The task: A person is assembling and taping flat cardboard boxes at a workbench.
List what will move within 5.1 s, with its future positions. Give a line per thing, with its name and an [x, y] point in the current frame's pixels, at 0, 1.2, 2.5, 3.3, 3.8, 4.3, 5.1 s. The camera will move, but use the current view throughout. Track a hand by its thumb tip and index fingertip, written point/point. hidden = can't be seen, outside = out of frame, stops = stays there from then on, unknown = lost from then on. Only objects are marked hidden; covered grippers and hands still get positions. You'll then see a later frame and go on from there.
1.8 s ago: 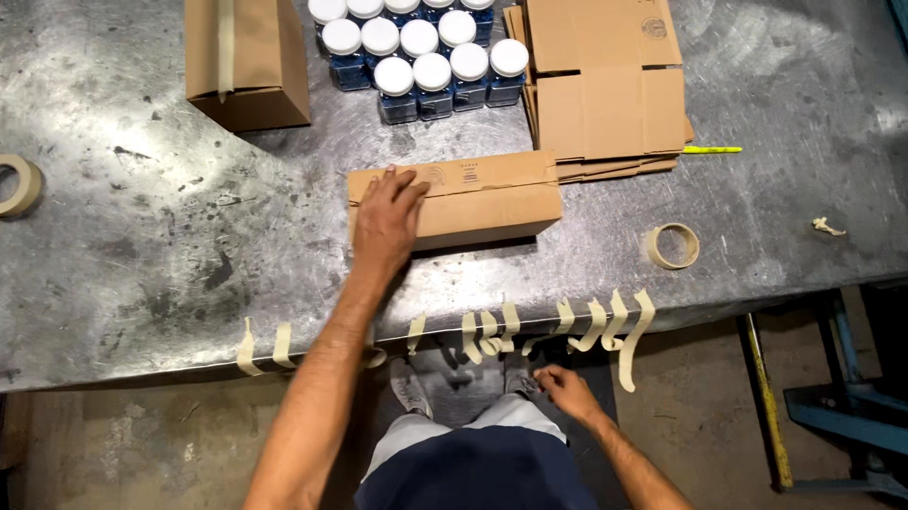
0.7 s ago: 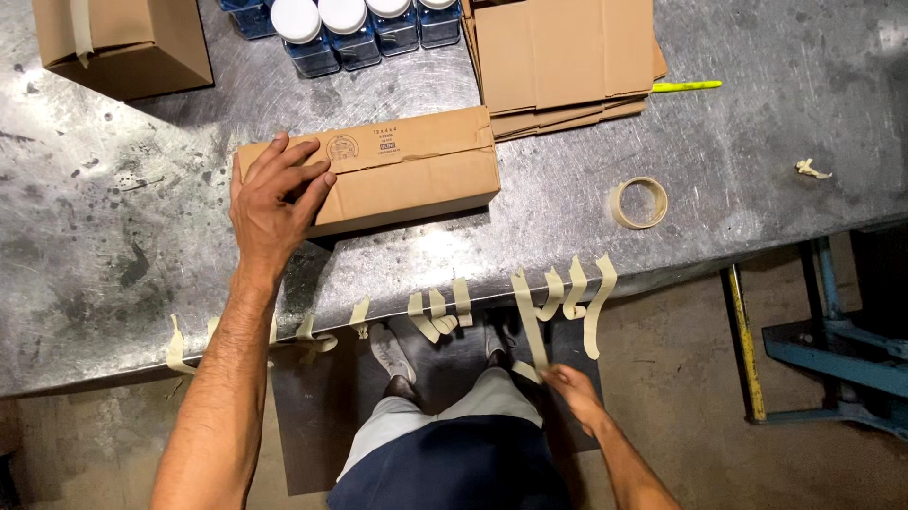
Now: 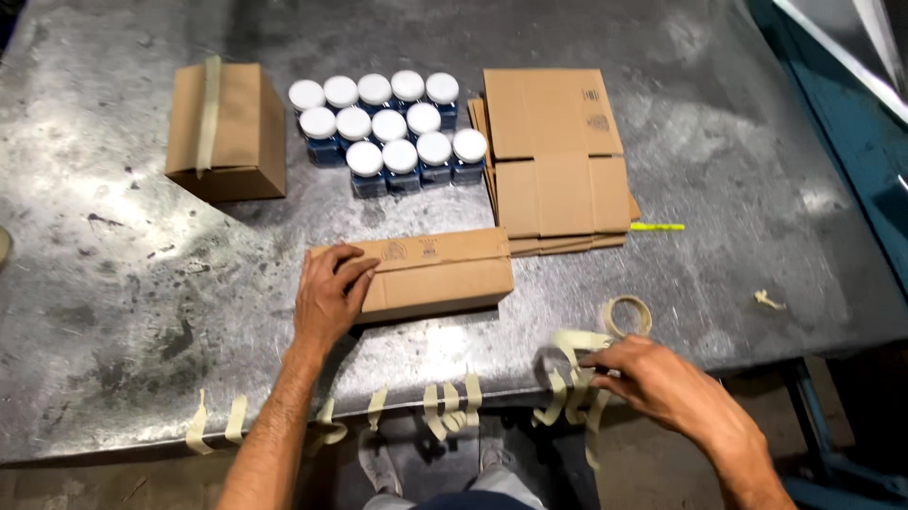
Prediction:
masking tape strip: [570, 347] [479, 284] [492, 280] [495, 285] [497, 290] [441, 301] [406, 281]
left hand: [370, 275]/[375, 263] [373, 278]/[381, 263] [374, 279]/[381, 264] [408, 349]/[392, 357] [492, 327]/[493, 328] [384, 335]/[384, 329] [353, 285]/[359, 283]
right hand: [593, 385]/[582, 368] [495, 247]/[497, 243] [506, 262]/[497, 253] stops

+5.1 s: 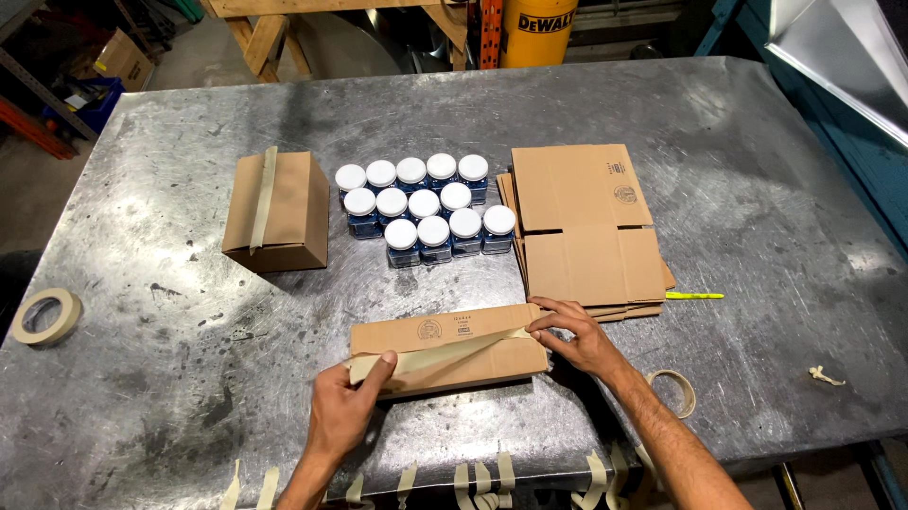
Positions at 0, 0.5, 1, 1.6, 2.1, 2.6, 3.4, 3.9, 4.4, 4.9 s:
masking tape strip: [437, 356] [437, 345] [443, 338] [446, 337] [447, 340] [441, 340] [443, 344] stops
left hand: [387, 365]/[391, 360] [357, 355]/[360, 362] [352, 348]/[347, 355] [351, 350]/[346, 353] [351, 351]/[348, 357] [339, 347]/[338, 344] [334, 359]/[333, 351] [421, 389]/[421, 353] [419, 393]/[386, 350] [417, 389]/[356, 347]
right hand: [537, 334]/[531, 330] [533, 347]/[529, 332] [547, 350]/[528, 333] [549, 330]/[537, 309] [544, 336]/[536, 331] [533, 338]/[531, 332] [533, 339]/[530, 331] [443, 401]/[441, 351] [487, 384]/[507, 340] [519, 356]/[535, 329]

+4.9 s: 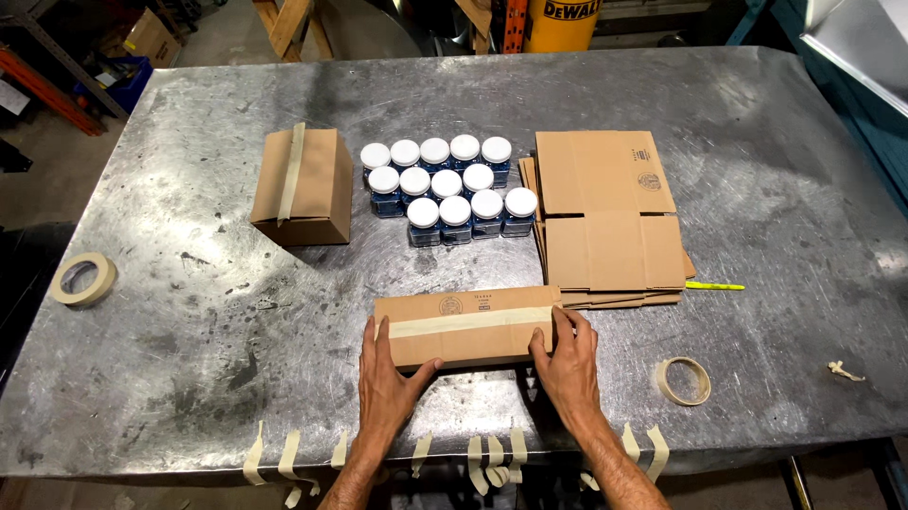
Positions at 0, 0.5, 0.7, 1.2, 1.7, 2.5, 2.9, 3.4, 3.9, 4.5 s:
left hand: [438, 360]/[379, 317] [437, 361]/[398, 317] [435, 360]/[397, 312] [432, 357]/[366, 312] [379, 321]/[380, 315] [355, 330]/[365, 321] [354, 339]/[359, 333] [366, 345]/[371, 315] [401, 409]/[393, 340] [404, 397]/[400, 329]
right hand: [538, 333]/[554, 308] [464, 367]/[462, 326] [488, 356]/[500, 309] [532, 340]/[569, 298] [565, 301]/[561, 298] [590, 307]/[556, 300] [568, 325]/[562, 312] [553, 325]/[535, 301] [540, 335]/[527, 286] [527, 306]/[523, 281]

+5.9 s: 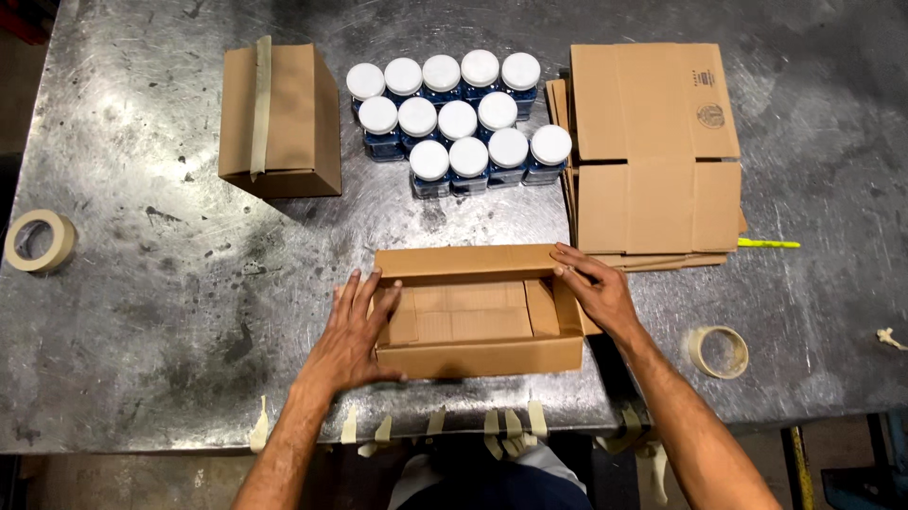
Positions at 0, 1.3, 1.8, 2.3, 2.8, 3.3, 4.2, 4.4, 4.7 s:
blue jar with white lid: [430, 169] [423, 164] [471, 278] [481, 305] stops
left hand: [403, 383]/[400, 285] [434, 183]/[409, 140] [470, 312]/[455, 252] [488, 330]/[471, 288] [484, 328]/[458, 273] [312, 308]/[317, 277] [387, 307]/[357, 252] [382, 304]/[369, 270] [374, 295]/[380, 298]
right hand: [558, 271]/[552, 256] [558, 265]/[547, 250] [560, 267]/[549, 252] [560, 266]/[550, 253] [561, 266]/[552, 253] [626, 292]/[622, 259] [562, 358]/[552, 301] [556, 330]/[550, 302] [549, 321]/[569, 280]

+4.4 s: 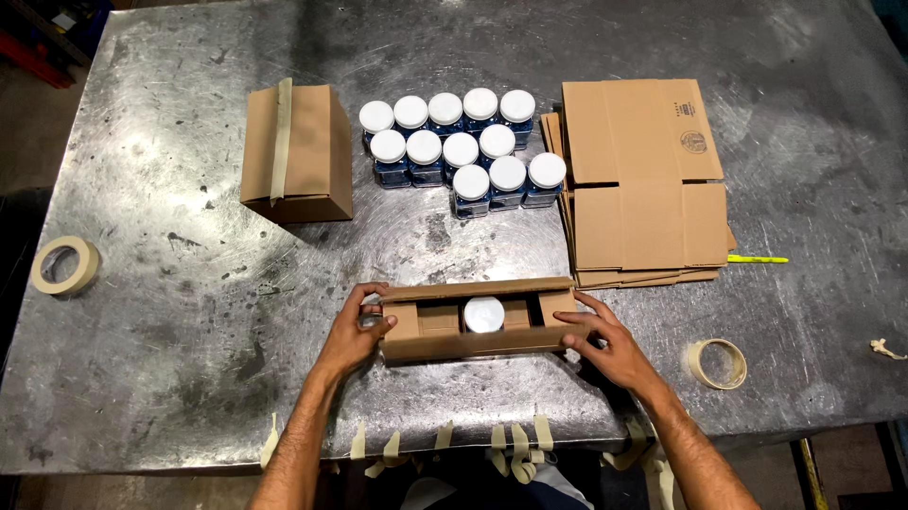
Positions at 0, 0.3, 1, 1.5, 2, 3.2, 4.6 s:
left hand: [395, 321]/[382, 289] [389, 311]/[393, 314] [393, 322]/[390, 297] [430, 317]/[401, 290] [425, 317]/[400, 293] [399, 312]/[399, 290] [405, 312]/[389, 282]
right hand: [562, 342]/[555, 316] [555, 334]/[572, 294] [559, 314]/[569, 281] [565, 307]/[571, 279] [520, 314]/[540, 281] [572, 289]/[562, 278] [548, 299]/[560, 276]

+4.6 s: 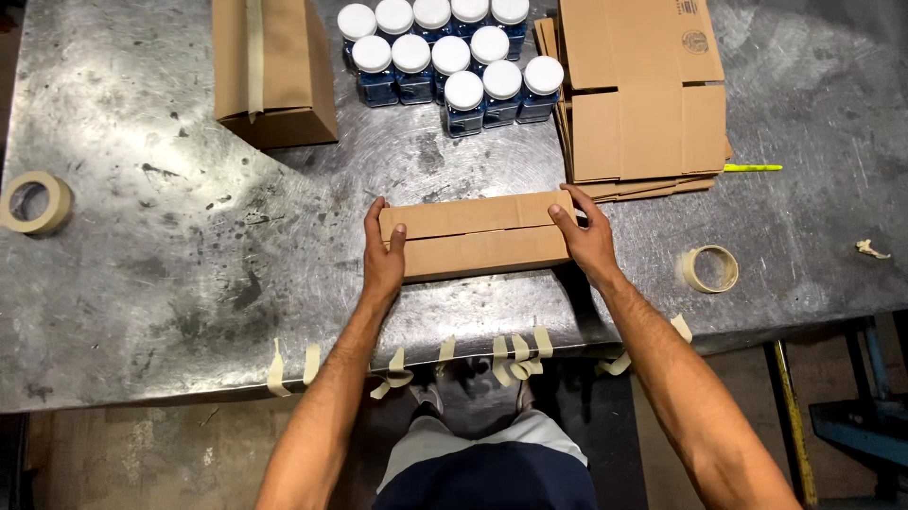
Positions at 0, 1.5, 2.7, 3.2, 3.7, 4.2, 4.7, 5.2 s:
left hand: [400, 230]/[381, 200] [347, 407]/[352, 429] [409, 230]/[372, 213] [394, 229]/[376, 211] [398, 232]/[378, 207] [403, 231]/[378, 201] [397, 236]/[408, 212] [397, 235]/[409, 212]
right hand: [546, 209]/[557, 186] [545, 241]/[539, 217] [558, 247]/[560, 227] [563, 249]/[555, 230] [560, 252]/[543, 224] [556, 245]/[541, 225] [578, 361]/[587, 384] [537, 371]/[534, 373]

